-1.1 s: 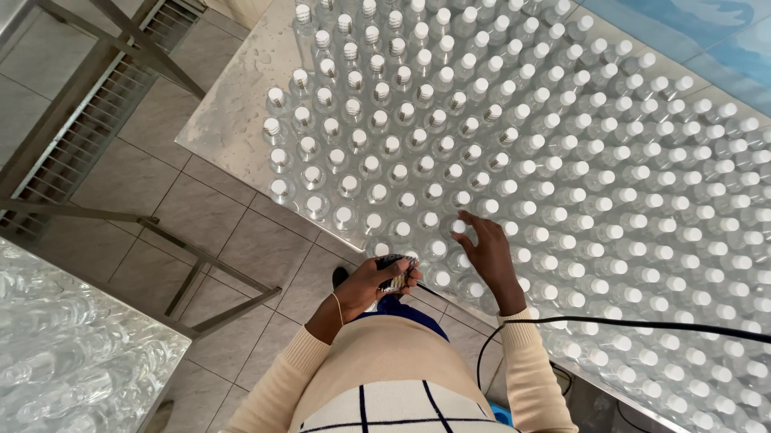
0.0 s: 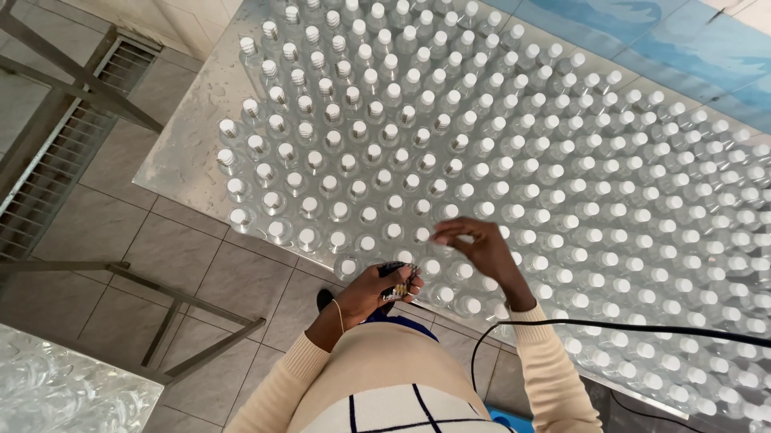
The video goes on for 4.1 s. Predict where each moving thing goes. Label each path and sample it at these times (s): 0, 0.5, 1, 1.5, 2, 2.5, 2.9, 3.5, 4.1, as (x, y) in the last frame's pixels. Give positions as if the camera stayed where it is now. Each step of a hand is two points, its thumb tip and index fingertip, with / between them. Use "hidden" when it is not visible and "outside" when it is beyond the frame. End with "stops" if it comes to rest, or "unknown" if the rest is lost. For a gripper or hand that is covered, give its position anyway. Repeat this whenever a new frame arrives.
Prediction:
bundle of printed plastic cap seals: (396, 283) (375, 278) (376, 277) (371, 277) (366, 275) (357, 273) (358, 273) (390, 277) (403, 282)
clear plastic cap seal: (431, 241) (483, 160) (496, 163) (486, 171) stops
left hand: (407, 268)/(418, 275) (377, 265)/(392, 268) (378, 262)/(393, 266) (374, 263)/(388, 265) (369, 263)/(385, 263) (358, 260)/(373, 261) (359, 260)/(374, 261) (394, 262)/(408, 268) (413, 269)/(424, 275)
right hand: (436, 243)/(431, 228) (485, 160)/(480, 152) (496, 170)/(495, 153) (482, 175)/(484, 159) (479, 181)/(478, 164) (477, 178)/(478, 162) (474, 179)/(480, 160) (440, 234)/(439, 220) (433, 256)/(433, 240)

